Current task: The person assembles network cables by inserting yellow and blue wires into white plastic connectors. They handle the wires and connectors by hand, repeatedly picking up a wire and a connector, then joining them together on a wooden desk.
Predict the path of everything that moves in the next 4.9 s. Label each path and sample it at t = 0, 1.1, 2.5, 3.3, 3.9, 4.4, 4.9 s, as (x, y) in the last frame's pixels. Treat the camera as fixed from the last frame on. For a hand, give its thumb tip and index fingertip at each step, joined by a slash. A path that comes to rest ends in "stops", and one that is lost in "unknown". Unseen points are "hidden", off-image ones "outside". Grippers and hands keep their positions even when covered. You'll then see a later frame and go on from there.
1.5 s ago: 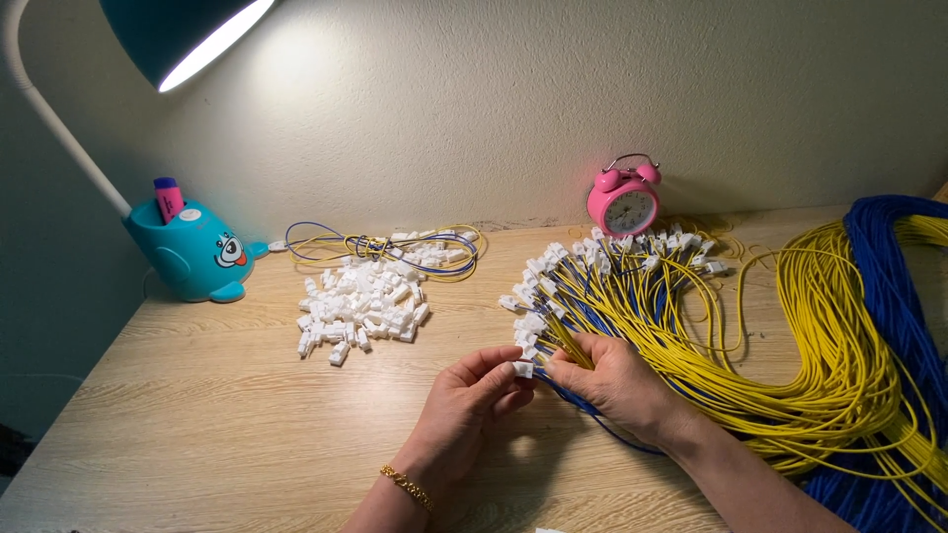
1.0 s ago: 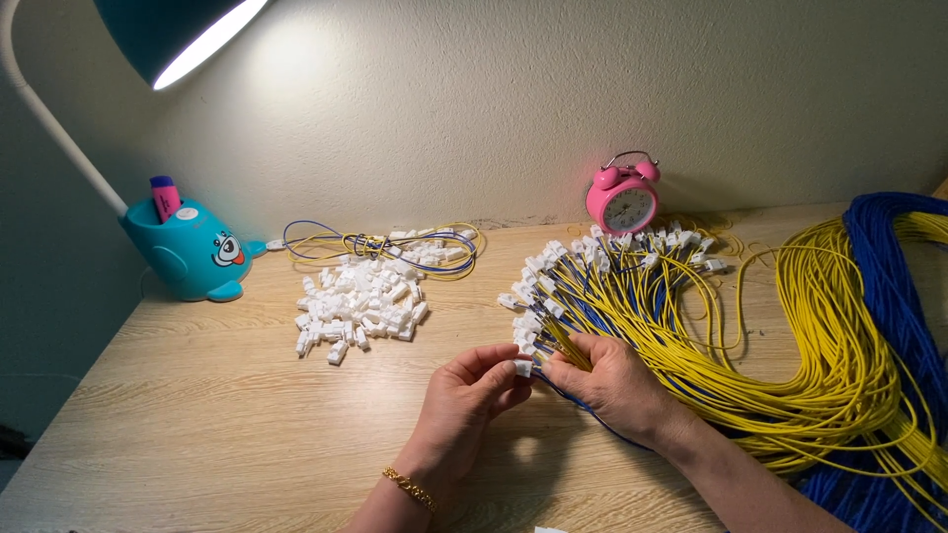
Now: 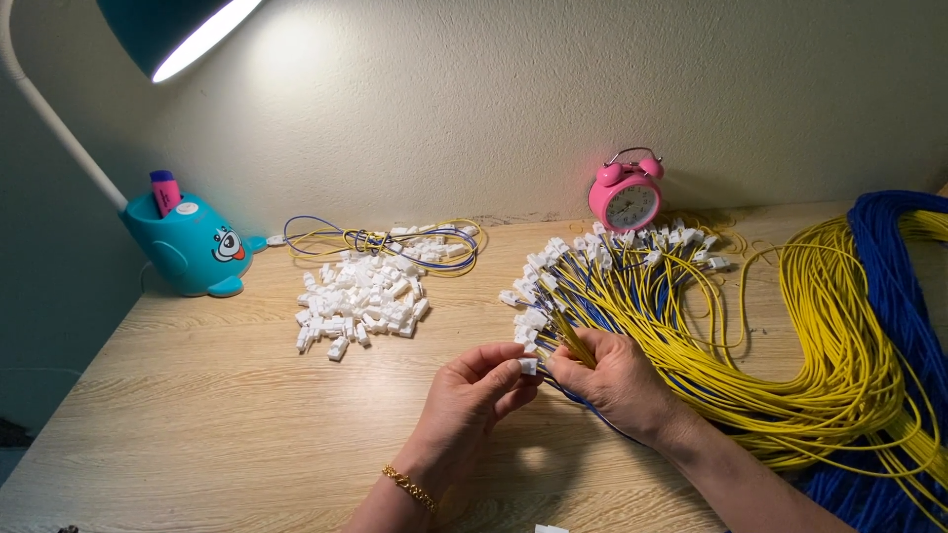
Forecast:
bunch of yellow wires: (575, 343) (578, 342) (572, 346) (571, 352) (572, 357) (566, 347) (583, 319)
left hand: (518, 363)/(524, 355) (516, 361)/(519, 352) (522, 366)/(523, 357) (518, 367)/(523, 355) (519, 372)/(523, 361) (514, 365)/(520, 357) (501, 360)/(504, 352)
right hand: (549, 361)/(559, 374) (557, 358)/(571, 373) (551, 361)/(570, 377) (544, 362)/(530, 364) (544, 369)/(546, 380) (545, 359)/(526, 357) (565, 336)/(554, 351)

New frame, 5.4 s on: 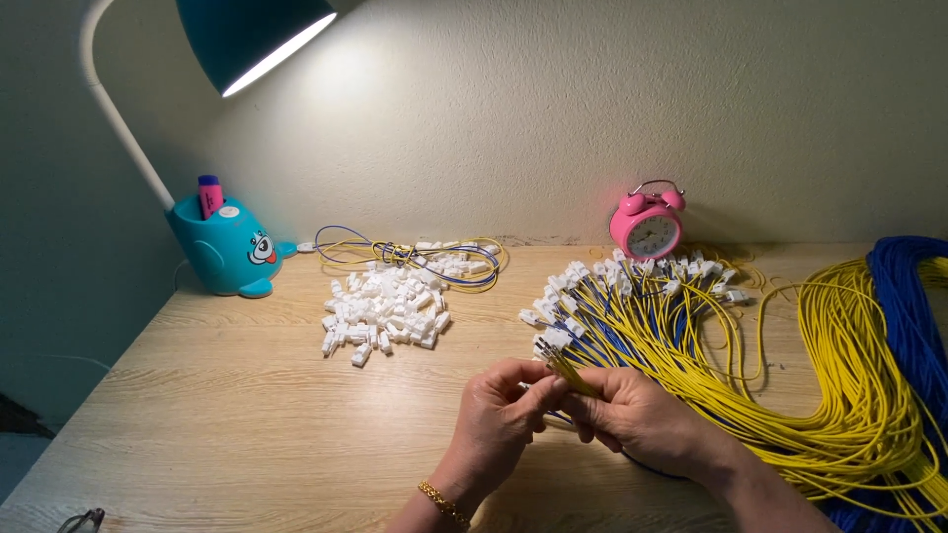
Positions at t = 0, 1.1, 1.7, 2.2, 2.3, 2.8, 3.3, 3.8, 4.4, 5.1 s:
bunch of yellow wires: (575, 378) (616, 364) (552, 419) (546, 325) (546, 320) (554, 322) (563, 321) (573, 326) (576, 338) (585, 340)
bunch of blue wires with white connectors: (881, 520) outside outside (664, 491) (657, 487) (622, 476) stops
white connector on a blue wire: (539, 413) (519, 425) (519, 425) hidden hidden hidden hidden hidden hidden hidden
white connector on a blue wire: hidden hidden hidden hidden hidden (511, 402) (526, 385) (534, 362) stops
left hand: (563, 380)/(560, 384) outside outside (569, 428)/(552, 419) (563, 415)/(546, 404) (539, 429)/(534, 404) (542, 399)/(560, 383) (533, 361)/(542, 353) (526, 356)/(537, 354) (527, 348)/(540, 356)
right hand: (560, 396)/(564, 423) (596, 382)/(603, 398) (558, 441)/(568, 435) (549, 340)/(564, 341) (548, 333)/(564, 337) (550, 336)/(561, 338) (553, 332)/(563, 343) (560, 344)/(566, 354) (563, 358)/(559, 367) (571, 359)/(583, 371)

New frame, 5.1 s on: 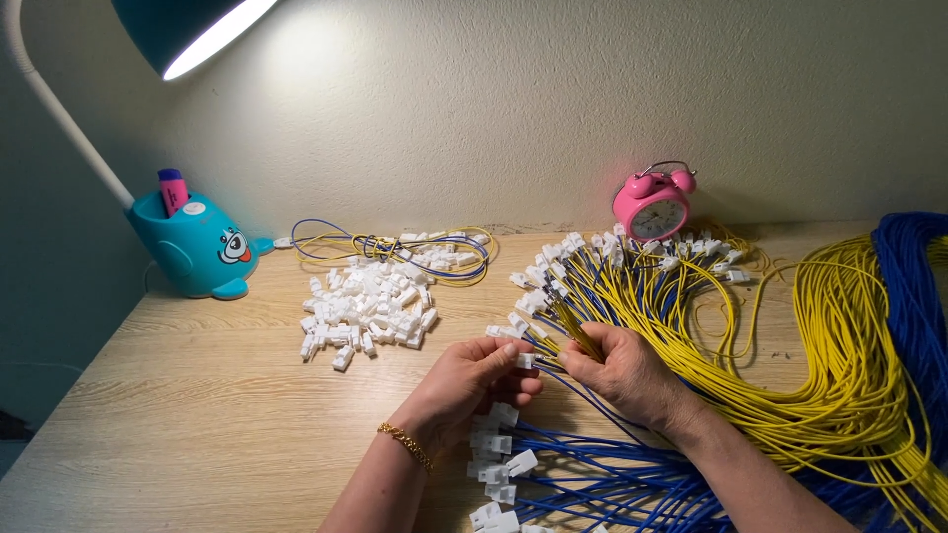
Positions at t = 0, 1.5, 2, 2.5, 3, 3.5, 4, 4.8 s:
bunch of yellow wires: (579, 335) (559, 340) (565, 338) (563, 341) (564, 339) (564, 342) (562, 343) (558, 336)
left hand: (517, 346)/(532, 354) (526, 349)/(533, 358) (529, 358)/(537, 353) (534, 366)/(537, 365) (530, 364)/(534, 359) (534, 368)/(538, 363) (536, 370)/(540, 367) (526, 357)/(527, 349)
right hand: (565, 356)/(577, 367) (547, 359)/(563, 374) (550, 356)/(564, 368) (550, 362)/(569, 377) (546, 361)/(556, 369) (545, 363)/(557, 374) (543, 365)/(553, 373) (546, 352)/(545, 359)

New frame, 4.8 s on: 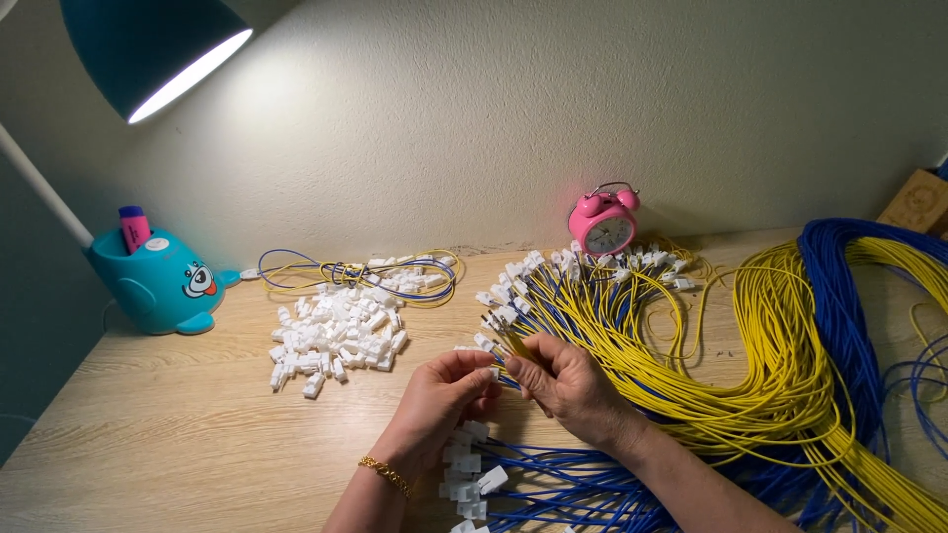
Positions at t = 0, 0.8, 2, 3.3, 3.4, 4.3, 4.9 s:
white connector on a blue wire: hidden hidden hidden (473, 414) (477, 398) (486, 386) (490, 383)
left hand: (492, 371)/(494, 364) (494, 367)/(495, 368) (489, 358)/(486, 371) (488, 423)/(491, 416) (490, 407)/(494, 400) (481, 381)/(490, 372) (485, 383)/(493, 369)
right hand: (510, 364)/(509, 371) (502, 376)/(499, 378) (516, 364)/(508, 372) (512, 369)/(504, 379) (511, 369)/(503, 380) (508, 378)/(504, 385) (508, 380)/(522, 391)

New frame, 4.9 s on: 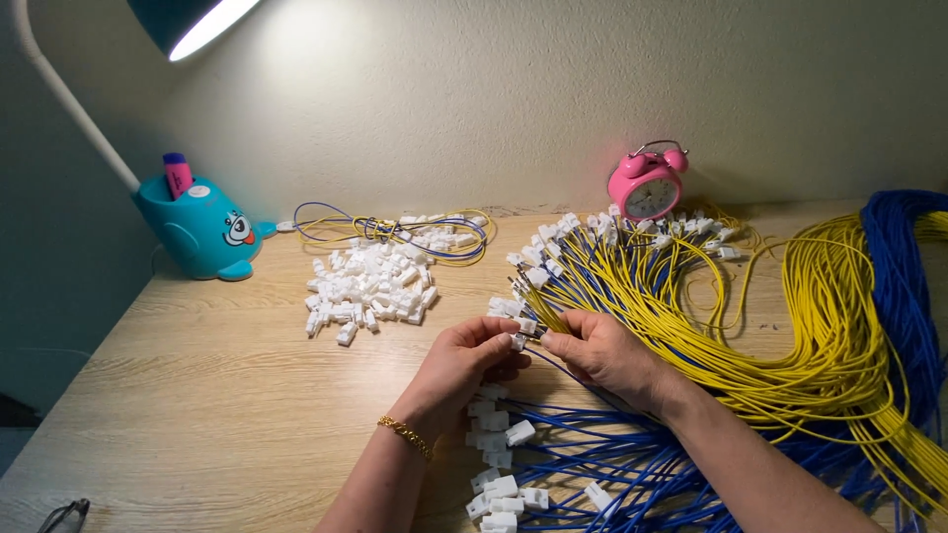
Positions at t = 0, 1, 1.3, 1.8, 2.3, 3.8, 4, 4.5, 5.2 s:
right hand: (536, 337)/(549, 349) (542, 340)/(550, 340) (541, 343)/(549, 348) (542, 342)/(548, 348) (537, 339)/(544, 343) (542, 349)/(548, 350) (542, 351)/(547, 351) (537, 319)/(542, 332) (531, 336)/(539, 353)

